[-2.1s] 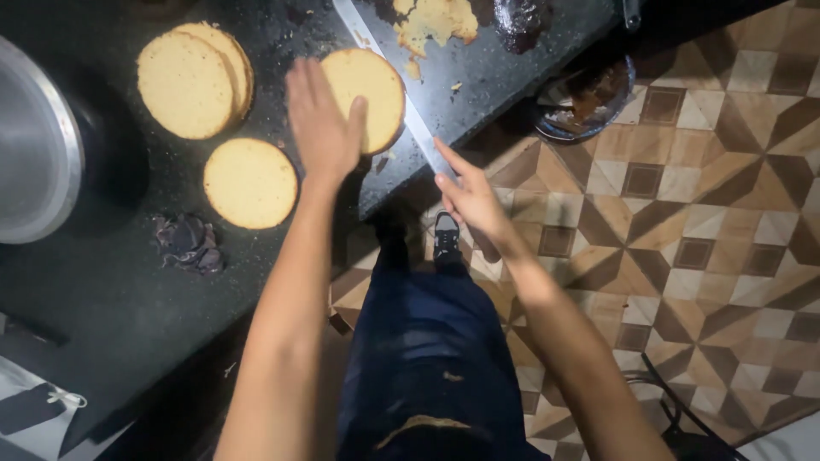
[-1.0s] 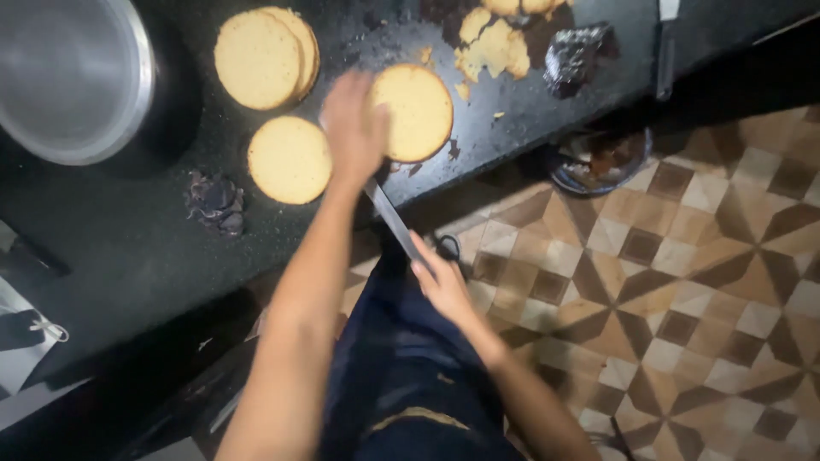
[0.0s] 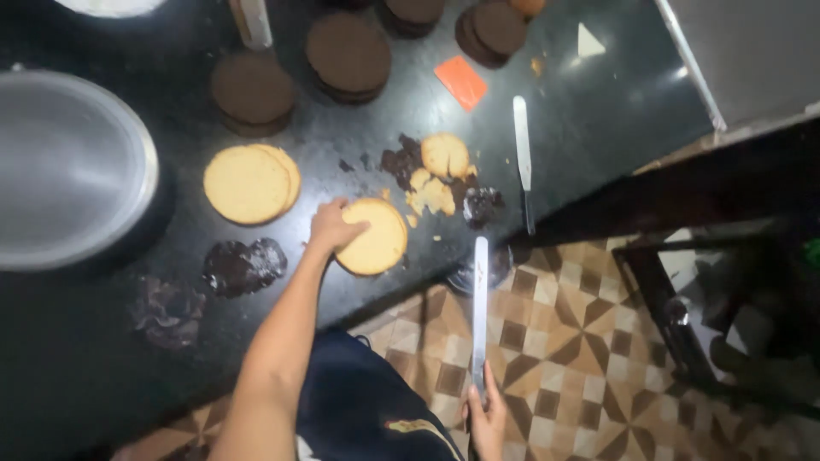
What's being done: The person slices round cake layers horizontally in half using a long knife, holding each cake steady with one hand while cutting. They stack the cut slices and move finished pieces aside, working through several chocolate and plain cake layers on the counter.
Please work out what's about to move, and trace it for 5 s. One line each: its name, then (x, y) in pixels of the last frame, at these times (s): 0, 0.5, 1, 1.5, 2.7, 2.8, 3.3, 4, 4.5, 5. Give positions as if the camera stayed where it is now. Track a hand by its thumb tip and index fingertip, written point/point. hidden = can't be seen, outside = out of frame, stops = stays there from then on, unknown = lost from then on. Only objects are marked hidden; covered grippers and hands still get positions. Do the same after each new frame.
long steel cake knife: (479, 327) (473, 288) (500, 241) (561, 85) hidden hidden outside (442, 276) (387, 258) (370, 261)
pale yellow trimmed sponge cake: (372, 238) (378, 201) (415, 107) (410, 105) (410, 105) (410, 105) (410, 105) (410, 105) hidden hidden
thin pale yellow sponge slice: (370, 234) (378, 198) (421, 109) (419, 102) (419, 102) (419, 102) (419, 102) (419, 102) hidden hidden
golden sponge cake with cracked top: hidden outside outside outside (337, 255) (339, 263) (340, 254) (345, 229) (350, 228) (353, 224)
golden sponge cake with smooth glossy top: hidden outside outside outside outside outside (427, 82) (324, 148) stops
left hand: (364, 218)/(343, 196) (370, 183)/(368, 171) (412, 105)/(386, 88) (506, 9)/outside (327, 264)/(310, 243) (326, 270)/(307, 252) (327, 243)/(311, 236) (335, 225)/(322, 203) (364, 231)/(342, 197) (362, 226)/(343, 192)
right hand: (470, 387)/(487, 360) (462, 345)/(481, 323) (502, 288)/(514, 268) (558, 124)/(569, 110) outside outside (442, 72)/(438, 49) (448, 311)/(444, 314) (393, 293)/(398, 265) (378, 298)/(380, 269)

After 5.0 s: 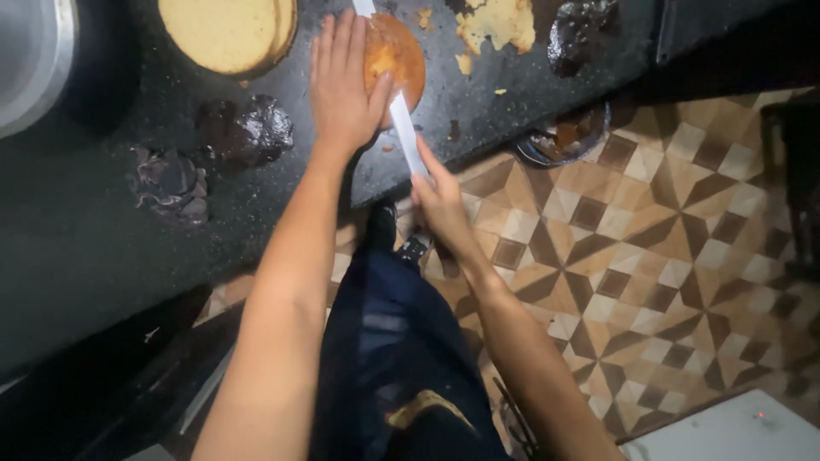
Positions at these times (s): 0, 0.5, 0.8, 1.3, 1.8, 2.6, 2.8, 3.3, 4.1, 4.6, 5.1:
long steel cake knife: (404, 125) (380, 125) (374, 165) (460, 114) (428, 127) (432, 113) (430, 140) (413, 153) (413, 177) (449, 149) (418, 152)
golden sponge cake with cracked top: (375, 69) (376, 63) (371, 76) (376, 77) (370, 99) (375, 98) (379, 97) (380, 93) (387, 85) (392, 78) (398, 82)
left hand: (390, 73)/(357, 14) (390, 77)/(356, 16) (391, 87)/(358, 32) (390, 42)/outside (395, 90)/(364, 36) (397, 91)/(360, 39) (402, 85)/(375, 38) (395, 79)/(367, 40) (395, 74)/(376, 28) (402, 57)/(366, 20) (402, 53)/(381, 29)
right hand: (414, 177)/(419, 137) (395, 167)/(396, 128) (405, 219)/(403, 185) (468, 170)/(483, 147) (432, 184)/(440, 146) (431, 150)/(442, 108) (429, 180)/(439, 141) (411, 193)/(424, 156) (417, 264)/(426, 232) (452, 208)/(459, 173) (424, 212)/(432, 178)

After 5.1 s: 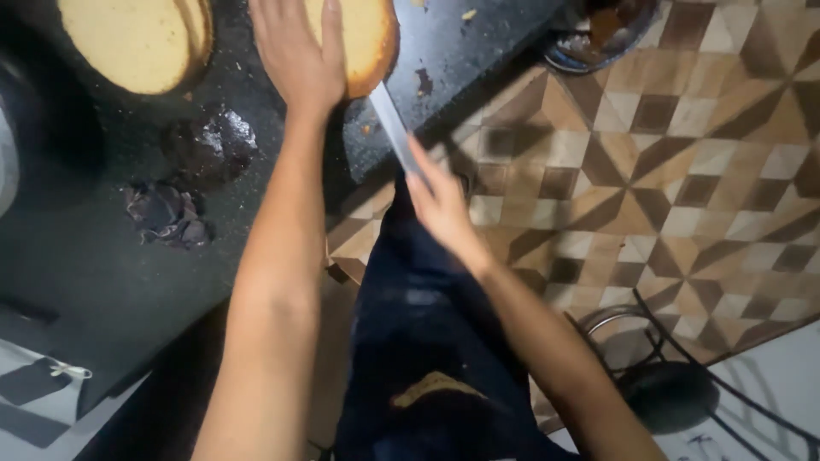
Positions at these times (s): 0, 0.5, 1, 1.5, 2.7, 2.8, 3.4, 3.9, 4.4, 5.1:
long steel cake knife: (388, 115) (358, 156) (412, 199) (440, 79) (419, 92) (416, 93) (424, 104) (429, 108) (393, 120) (369, 167)
golden sponge cake with cracked top: (343, 38) (344, 38) (336, 28) (345, 32) (328, 49) (329, 49) (334, 59) (332, 51) (335, 49) (329, 42)
sponge slice with narrow browned rim: hidden hidden (261, 91) (215, 155) stops
left hand: (332, 1)/outside (338, 8)/outside (231, 99)/(184, 80) (351, 18)/outside (337, 42)/outside (350, 32)/outside (348, 46)/outside (347, 42)/(264, 5) (335, 35)/outside (324, 22)/outside
right hand: (412, 182)/(412, 141) (402, 217)/(396, 182) (465, 248)/(453, 216) (449, 132)/(456, 82) (430, 137)/(433, 85) (427, 141)/(426, 91) (439, 149)/(437, 101) (436, 142)/(448, 114) (409, 165)/(408, 122) (402, 223)/(395, 187)

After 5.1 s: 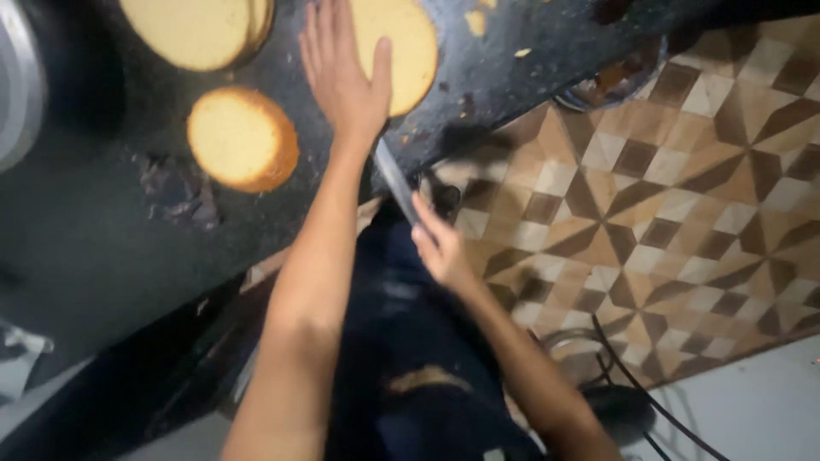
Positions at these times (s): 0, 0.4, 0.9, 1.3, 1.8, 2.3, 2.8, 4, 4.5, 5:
long steel cake knife: (395, 177) (409, 205) (511, 125) (575, 30) outside outside outside (440, 76) (440, 135) (413, 127)
golden sponge cake with cracked top: (384, 54) (374, 61) (374, 61) (374, 61) (384, 65) outside outside hidden hidden hidden
golden sponge cake with smooth glossy top: hidden outside outside outside outside outside outside (360, 38) (360, 37) (368, 30)
sponge slice with narrow browned rim: (242, 140) (243, 150) (257, 148) (353, 56) (381, 64) outside outside hidden hidden hidden
left hand: (384, 34)/outside (242, 154)/(174, 132) (245, 157)/(211, 142) (347, 140)/(350, 109) (366, 65)/(346, 65) outside outside (368, 44)/outside (391, 49)/outside (390, 40)/outside
right hand: (418, 235)/(417, 200) (454, 253)/(445, 216) (520, 191)/(535, 140) (586, 101)/(603, 38) outside outside outside (449, 150)/(462, 102) (450, 191)/(456, 148) (427, 188)/(430, 144)

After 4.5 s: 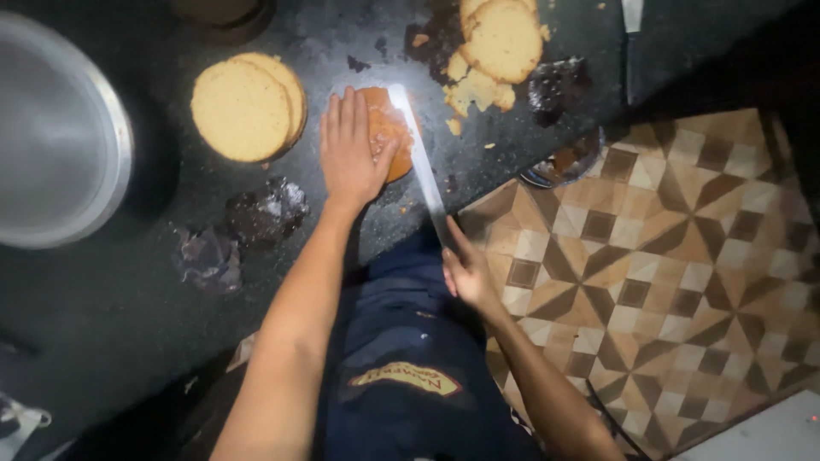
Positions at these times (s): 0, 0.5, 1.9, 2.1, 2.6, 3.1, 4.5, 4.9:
long steel cake knife: (434, 202) (413, 197) (434, 175) (430, 180) (414, 201) (444, 177) (466, 181) (441, 200)
golden sponge cake with smooth glossy top: (373, 134) (379, 129) (373, 164) (379, 163) (381, 161) (376, 146) (407, 144) (399, 149)
left hand: (395, 142)/(357, 93) (394, 136)/(355, 91) (364, 161)/(332, 135) (397, 154)/(364, 115) (391, 150)/(359, 119) (373, 146)/(327, 123) (400, 131)/(350, 102) (399, 133)/(367, 121)
right hand: (445, 246)/(447, 212) (426, 244)/(426, 210) (447, 224)/(448, 190) (445, 226)/(444, 192) (418, 235)/(421, 201) (448, 203)/(451, 167) (470, 209)/(469, 173) (451, 243)/(455, 208)

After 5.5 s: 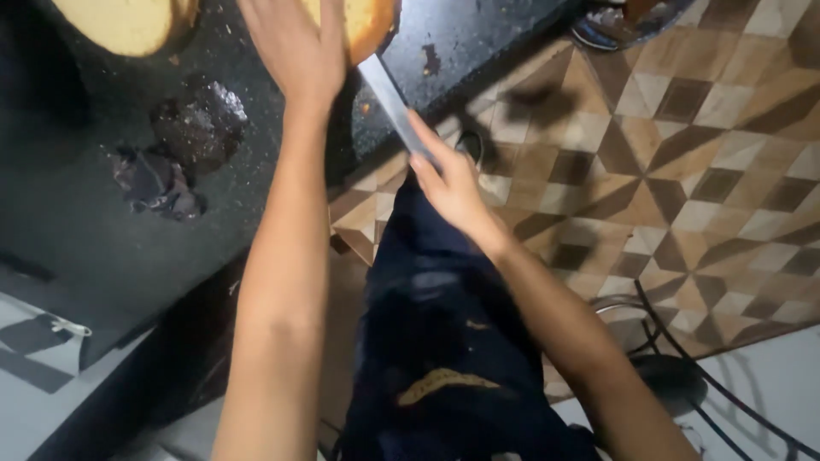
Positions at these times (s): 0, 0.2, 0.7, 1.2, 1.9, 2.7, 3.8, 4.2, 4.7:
long steel cake knife: (392, 105) (365, 111) (466, 156) (451, 64) (431, 75) (424, 81) (441, 133) (457, 71) (425, 111)
golden sponge cake with smooth glossy top: (341, 18) (341, 14) outside (341, 6) (342, 24) (337, 35) (356, 51) (351, 20) hidden
sponge slice with wide orange crust rim: hidden hidden (253, 83) (256, 126) stops
left hand: outside outside (227, 104)/(181, 86) outside outside outside (361, 19)/outside (360, 17)/outside unknown
right hand: (414, 168)/(411, 121) (395, 165)/(382, 121) (493, 235)/(492, 196) (460, 116)/(463, 57) (443, 129)/(448, 71) (437, 124)/(449, 86) (464, 200)/(465, 155) (467, 107)/(466, 48) (439, 147)/(443, 99)

